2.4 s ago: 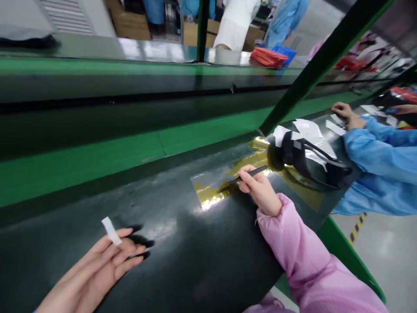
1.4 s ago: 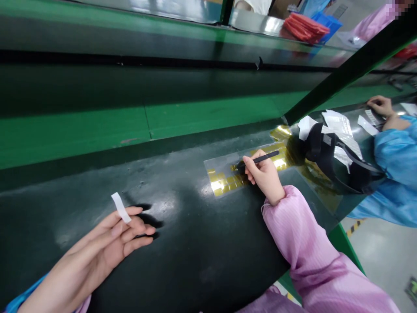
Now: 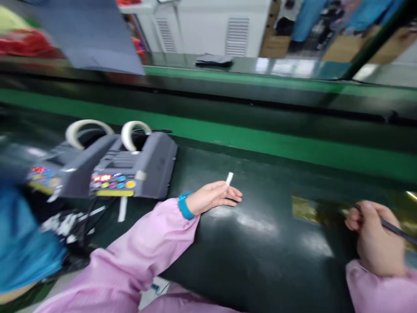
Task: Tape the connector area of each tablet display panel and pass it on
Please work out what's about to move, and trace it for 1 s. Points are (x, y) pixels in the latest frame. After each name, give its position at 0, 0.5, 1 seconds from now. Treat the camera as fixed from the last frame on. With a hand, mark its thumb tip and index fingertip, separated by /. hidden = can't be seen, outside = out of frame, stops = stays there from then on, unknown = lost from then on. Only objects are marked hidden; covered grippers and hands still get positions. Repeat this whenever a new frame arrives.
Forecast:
white tape strip: (229, 181) (123, 217) hidden
left hand: (230, 186)/(232, 197) (119, 219)/(136, 243) (133, 189)/(159, 214)

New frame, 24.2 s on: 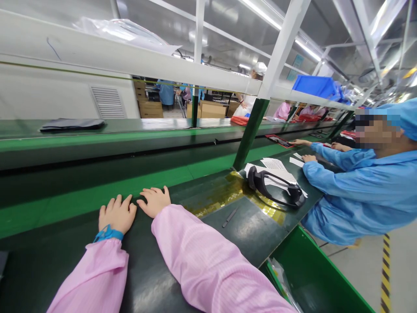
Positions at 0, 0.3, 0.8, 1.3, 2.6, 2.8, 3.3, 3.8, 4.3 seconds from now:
left hand: (131, 204)/(131, 195) (131, 203)/(125, 198) (131, 204)/(128, 196) (132, 204)/(130, 196) (145, 216)/(137, 210) stops
right hand: (137, 200)/(137, 195) (136, 200)/(137, 195) (137, 200)/(138, 193) (137, 199)/(146, 185) (181, 171)/(184, 153) (142, 219)/(149, 201) (149, 225)/(150, 210) (146, 224)/(148, 211) (147, 222)/(147, 211)

